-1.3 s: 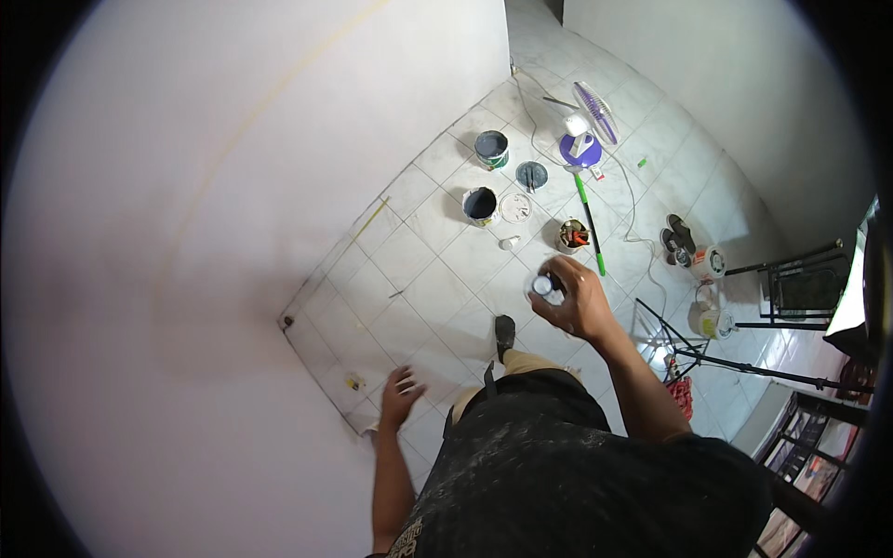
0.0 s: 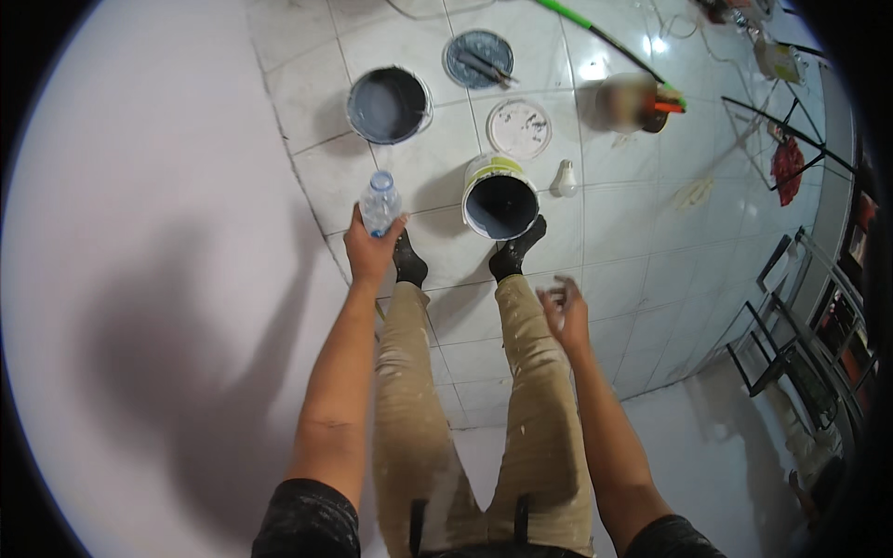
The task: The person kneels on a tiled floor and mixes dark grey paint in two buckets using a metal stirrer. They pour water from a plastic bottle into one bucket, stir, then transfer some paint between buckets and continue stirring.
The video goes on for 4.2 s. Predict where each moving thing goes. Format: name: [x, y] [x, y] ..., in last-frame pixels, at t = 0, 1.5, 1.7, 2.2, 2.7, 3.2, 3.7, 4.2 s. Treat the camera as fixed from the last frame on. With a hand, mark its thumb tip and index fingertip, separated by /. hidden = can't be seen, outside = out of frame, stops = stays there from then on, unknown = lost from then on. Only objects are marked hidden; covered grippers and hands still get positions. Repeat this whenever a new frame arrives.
clear plastic water bottle: [380, 209] [374, 177] [372, 178] [372, 176] [372, 173] [375, 171] [381, 172] [393, 229]
thin metal stirrer: [416, 113] [416, 113] [416, 113] [416, 113] [416, 113] [400, 107] [378, 104] [391, 113]
left hand: [405, 216]/[378, 203] [392, 179]/[372, 183] [391, 180]/[370, 185] [390, 181]/[369, 185] [389, 181]/[368, 182] [390, 184]/[369, 184] [395, 178]/[380, 177] [411, 229]/[387, 213]
right hand: [538, 291]/[555, 276] [504, 213]/[505, 216] [503, 214]/[505, 218] [483, 221]/[483, 226] [427, 122]/[446, 105] [422, 111]/[426, 109] [409, 104]/[413, 108] [423, 113]/[425, 105]

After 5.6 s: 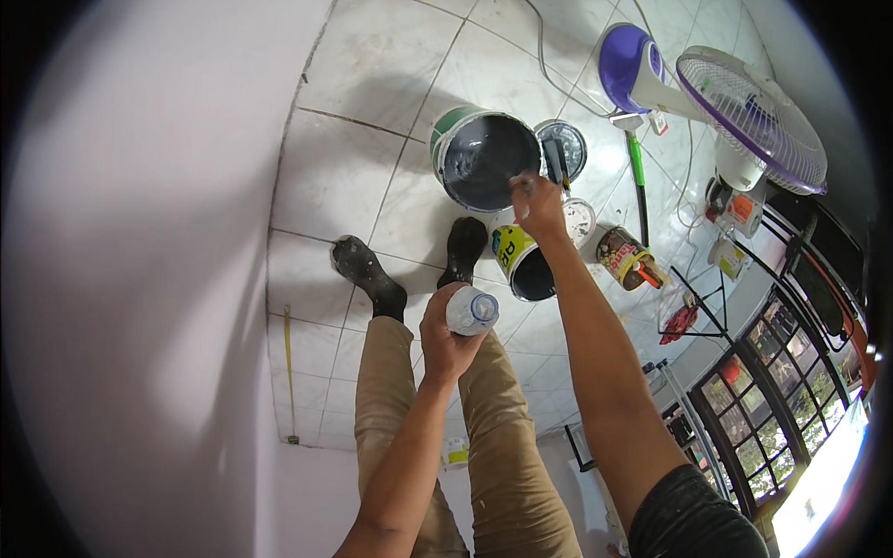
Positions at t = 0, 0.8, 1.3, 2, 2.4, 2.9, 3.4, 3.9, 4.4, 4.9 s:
clear plastic water bottle: [469, 312] [462, 301] [457, 294] [455, 297] [452, 289] stops
thin metal stirrer: [505, 179] [512, 170] [474, 179] [485, 190] [485, 165] [476, 177] [507, 173] [466, 178] [500, 138] [500, 184]
left hand: [490, 317]/[467, 291] [485, 305]/[458, 277] [483, 297]/[457, 271] [480, 298]/[456, 273] [476, 292]/[451, 266] [477, 289]/[452, 267] [469, 286]/[446, 266] stops
right hand: [513, 186]/[513, 184] [517, 167]/[521, 165] [486, 191]/[492, 184] [497, 202]/[501, 195] [493, 186]/[497, 187] [484, 191]/[487, 194] [510, 179]/[514, 180] [477, 182]/[480, 191] [506, 141]/[509, 147] [498, 187]/[502, 191]

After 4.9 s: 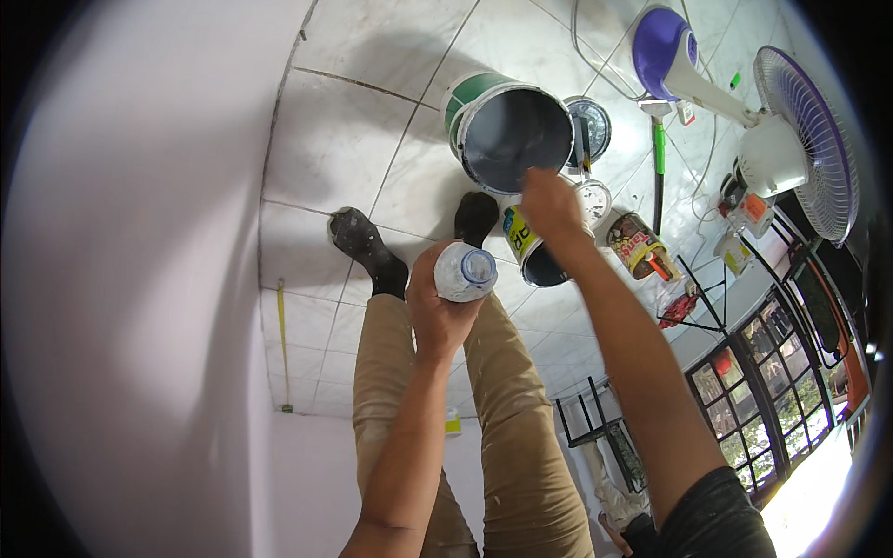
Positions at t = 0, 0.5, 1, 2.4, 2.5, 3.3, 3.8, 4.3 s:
thin metal stirrer: [520, 162] [530, 143] [539, 124] [514, 153] [553, 127] [539, 128] [519, 160] [517, 154]
right hand: [520, 166]/[523, 170] [497, 136]/[500, 140] [542, 128]/[540, 132] [554, 158]/[550, 162] [550, 160]/[547, 163] [543, 168]/[538, 162] [546, 167]/[545, 170] [543, 168]/[537, 162]

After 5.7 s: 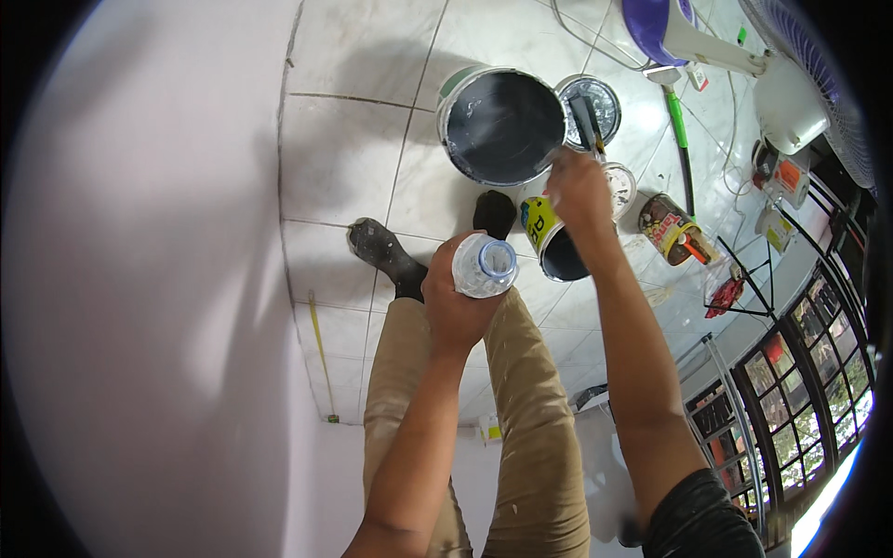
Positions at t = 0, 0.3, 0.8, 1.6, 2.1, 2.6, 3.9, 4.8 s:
thin metal stirrer: [537, 151] [534, 154] [548, 138] [520, 154] [516, 150] [513, 148] [503, 153] [513, 144]
right hand: [551, 161]/[548, 160] [552, 171]/[552, 170] [561, 168]/[561, 173] [549, 154]/[548, 153] [544, 158]/[544, 157] [539, 150]/[541, 146] [527, 155]/[533, 157] [529, 163]/[529, 161]

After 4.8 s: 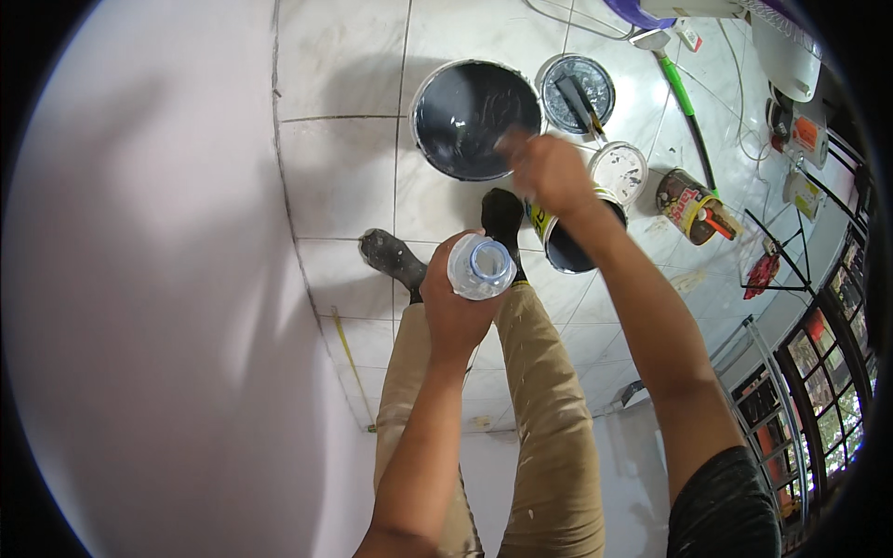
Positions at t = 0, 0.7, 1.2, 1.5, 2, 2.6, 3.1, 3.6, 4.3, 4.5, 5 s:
clear plastic water bottle: [480, 268] [474, 265] [459, 265] [451, 266] [443, 262] [415, 277] [423, 283] [431, 284] [458, 279] [465, 277] [474, 266]
thin metal stirrer: [495, 137] [493, 142] [505, 136] [498, 151] [520, 104] [486, 104] [521, 126] [517, 112] [500, 119] [475, 138] [483, 155]
left hand: [511, 269]/[480, 237] [505, 265]/[475, 234] [489, 263]/[458, 235] [485, 262]/[452, 233] [471, 260]/[437, 233] [449, 268]/[417, 245] [456, 277]/[424, 249] [464, 278]/[433, 249] [498, 279]/[469, 245] [508, 276]/[479, 242] [517, 263]/[488, 232]
right hand: [514, 153]/[515, 151] [508, 161]/[508, 163] [516, 153]/[519, 152] [517, 155]/[525, 156] [528, 107]/[533, 105] [503, 111]/[507, 104] [526, 137]/[531, 136] [561, 131]/[576, 146] [510, 148]/[511, 155] [500, 157]/[501, 157] [509, 172]/[510, 171]

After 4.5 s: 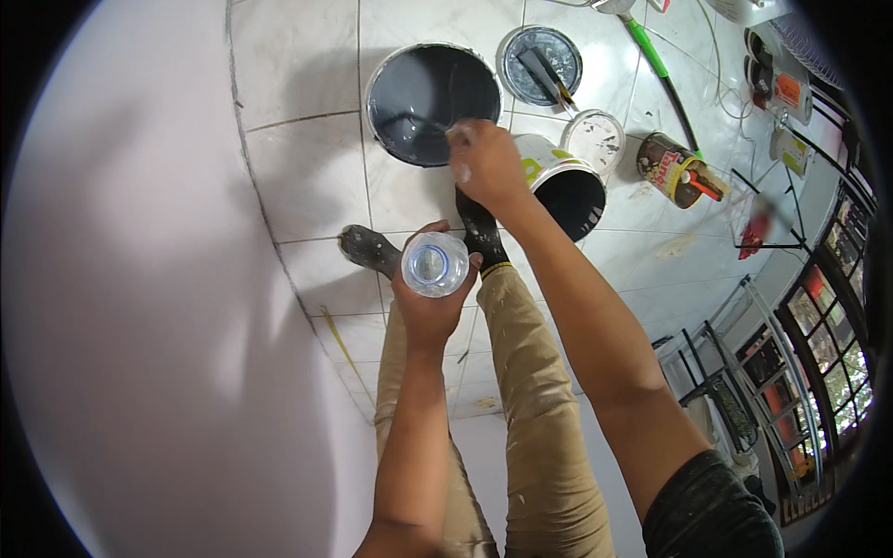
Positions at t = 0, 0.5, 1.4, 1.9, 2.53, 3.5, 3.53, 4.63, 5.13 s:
clear plastic water bottle: [435, 265] [442, 253] [419, 246] [268, 215] [272, 326] [275, 304] [279, 303] [319, 308] [326, 295]
thin metal stirrer: [430, 124] [440, 140] [459, 144] [445, 106] [445, 110] [451, 65] [466, 66] [458, 97] hidden
left hand: [478, 260]/[445, 229] [486, 246]/[453, 217] [447, 257]/[416, 220] [379, 259]/[290, 196] [330, 325]/[287, 287] [331, 323]/[293, 279] [332, 322]/[294, 278] [362, 334]/[317, 293] [364, 329]/[320, 289]
right hand: [457, 140]/[459, 140] [469, 154]/[471, 152] [488, 159]/[488, 154] [470, 118]/[476, 112] [476, 105]/[473, 101] [479, 107]/[483, 100] [486, 102]/[491, 95] [480, 115]/[480, 110] [444, 116]/[444, 110]

